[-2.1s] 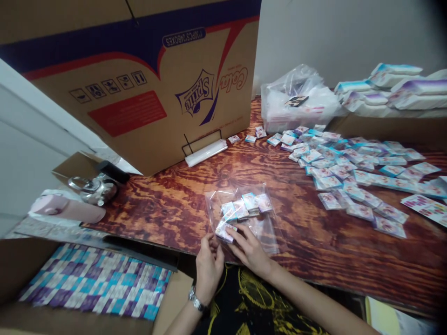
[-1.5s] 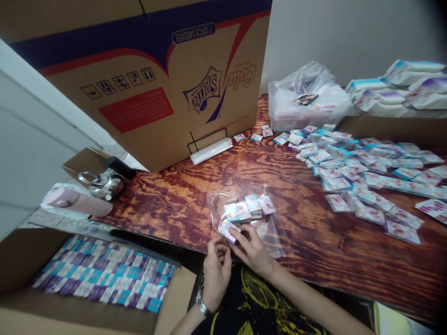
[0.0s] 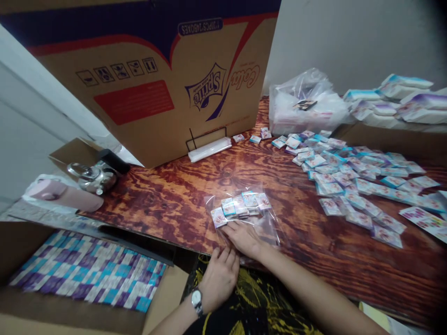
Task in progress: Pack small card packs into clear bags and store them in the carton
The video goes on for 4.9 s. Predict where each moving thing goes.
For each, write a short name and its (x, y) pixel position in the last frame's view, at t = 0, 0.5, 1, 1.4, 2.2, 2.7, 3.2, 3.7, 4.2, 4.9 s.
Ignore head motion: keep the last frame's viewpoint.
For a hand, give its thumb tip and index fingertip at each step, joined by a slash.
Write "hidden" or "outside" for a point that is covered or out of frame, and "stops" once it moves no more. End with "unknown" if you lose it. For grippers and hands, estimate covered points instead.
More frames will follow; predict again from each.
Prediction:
left hand: (234, 268)/(240, 255) (250, 261)/(258, 248) (267, 234)/(269, 233) (238, 267)/(242, 257) (239, 267)/(243, 254) (240, 263)/(245, 249) (263, 257)/(261, 237) (265, 259)/(262, 239) (261, 259)/(262, 241) (258, 260)/(257, 246)
right hand: (228, 234)/(220, 229) (262, 227)/(253, 219) (269, 225)/(262, 219) (234, 249)/(226, 246) (224, 233)/(218, 226) (241, 222)/(234, 215) (258, 218)/(251, 211) (253, 212)/(251, 211) (242, 213)/(238, 213) (222, 221)/(220, 221)

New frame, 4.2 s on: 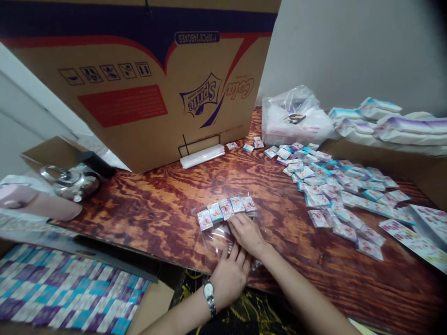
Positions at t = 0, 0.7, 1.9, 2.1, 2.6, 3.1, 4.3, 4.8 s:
clear plastic bag with card packs: (227, 226) (227, 224) (227, 230) (228, 229) (230, 229) (234, 225) (243, 221) (244, 226)
left hand: (251, 275)/(252, 254) (248, 276)/(247, 259) (220, 264)/(228, 250) (243, 256)/(250, 243) (259, 240)/(259, 223) (258, 226)/(261, 216) (243, 239)/(262, 228) (224, 225)/(242, 213)
right hand: (233, 225)/(229, 224) (213, 233)/(210, 233) (232, 245)/(226, 243) (259, 252)/(251, 239) (268, 246)/(260, 235) (271, 244)/(263, 230) (340, 222)/(342, 210) (326, 224)/(322, 214)

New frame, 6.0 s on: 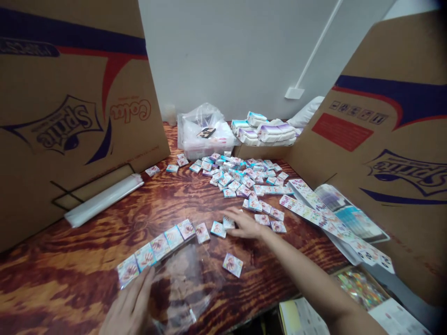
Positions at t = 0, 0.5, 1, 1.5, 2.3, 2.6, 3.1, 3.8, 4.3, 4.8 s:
clear plastic bag with card packs: (170, 274) (167, 273) (167, 271) (167, 275) (167, 281) (165, 288) (165, 289) (165, 290) (158, 291) (162, 280)
blue-edged card pack: (219, 229) (218, 229) (222, 208) (225, 215) (225, 213) (225, 219) (228, 218) (229, 219) (183, 301) (193, 256)
left hand: (139, 306)/(154, 275) (138, 305)/(154, 273) (136, 304)/(152, 272) (135, 305)/(153, 273) (131, 305)/(154, 268) (134, 310)/(165, 269) (131, 314)/(159, 274) (131, 311)/(160, 271) (149, 297)/(171, 263) (170, 332)/(191, 298)
right hand: (229, 233)/(220, 214) (224, 243)/(208, 226) (226, 210)/(219, 198) (231, 213)/(220, 213) (229, 220)/(221, 210) (231, 226)/(226, 211) (226, 225)/(227, 206) (230, 228)/(228, 215) (195, 318)/(177, 303) (193, 274)/(188, 256)

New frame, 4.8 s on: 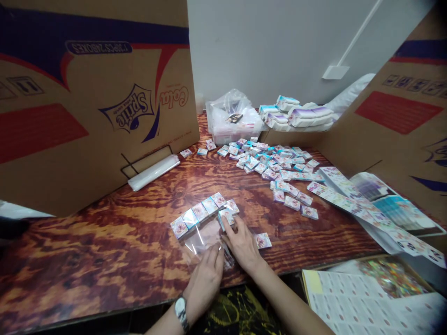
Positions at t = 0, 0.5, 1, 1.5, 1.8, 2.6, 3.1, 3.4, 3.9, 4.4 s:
clear plastic bag with card packs: (203, 233) (206, 230) (207, 230) (208, 227) (206, 227) (209, 229) (206, 228) (207, 228) (211, 228) (216, 227)
purple-edged card pack: (263, 241) (260, 241) (234, 203) (234, 204) (307, 201) (231, 246) (217, 221) (219, 218) (220, 217) (226, 216)
blue-edged card pack: (226, 220) (228, 216) (228, 213) stops
left hand: (211, 267)/(226, 248) (228, 238)/(229, 221) (228, 237)/(227, 220) (234, 237)/(232, 225) (234, 235)/(231, 224) (217, 250)/(228, 226) (220, 254)/(221, 229) (225, 247)/(224, 226) (222, 251)/(232, 233) (228, 244)/(234, 232)
right hand: (226, 233)/(222, 219) (269, 248)/(257, 236) (236, 206)/(231, 196) (238, 210)/(234, 199) (309, 210)/(302, 196) (232, 255)/(226, 240) (229, 234)/(224, 221) (235, 221)/(226, 210) (232, 261)/(223, 251) (230, 270)/(226, 263)

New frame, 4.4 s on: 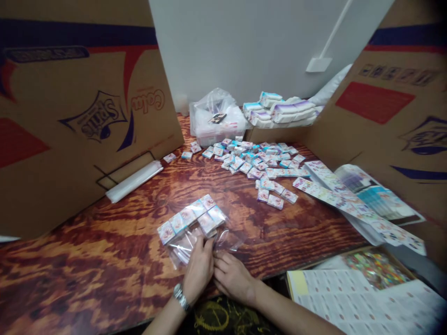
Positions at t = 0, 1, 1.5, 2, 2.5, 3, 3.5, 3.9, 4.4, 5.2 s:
clear plastic bag with card packs: (197, 234) (190, 238) (187, 237) (187, 238) (188, 238) (189, 238) (191, 235) (190, 239) (183, 243) (185, 241)
blue-edged card pack: hidden hidden (262, 184) (262, 184) (262, 184) (234, 182) (218, 183) (202, 226) (175, 251) (172, 250)
left hand: (209, 252)/(216, 238) (199, 256)/(210, 239) (199, 255)/(209, 239) unknown
right hand: (211, 280)/(207, 272) (243, 193)/(241, 181) (269, 190)/(266, 176) (267, 172)/(268, 164) (249, 177)/(250, 169) (244, 193)/(234, 188) (230, 191)/(218, 183) (229, 229)/(219, 206) (195, 252)/(190, 232) (192, 266)/(184, 257)

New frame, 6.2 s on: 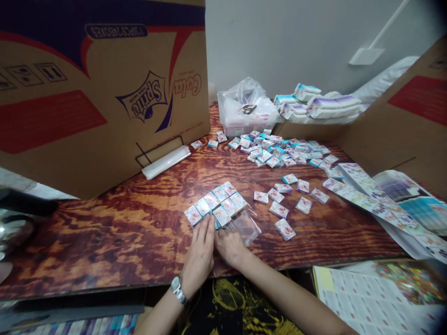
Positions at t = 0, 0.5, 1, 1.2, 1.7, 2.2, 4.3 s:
purple-edged card pack: (284, 229) (284, 229) (283, 226) (277, 210) (260, 194) (222, 231) hidden
purple-edged card pack: (261, 196) (261, 196) (261, 196) (261, 196) (258, 197) (222, 235) hidden
right hand: (220, 237)/(212, 229) (221, 233)/(218, 228) (284, 227)/(281, 215) (281, 216)/(276, 205) (265, 199)/(256, 189) (226, 244)/(215, 226) (273, 184)/(259, 179)

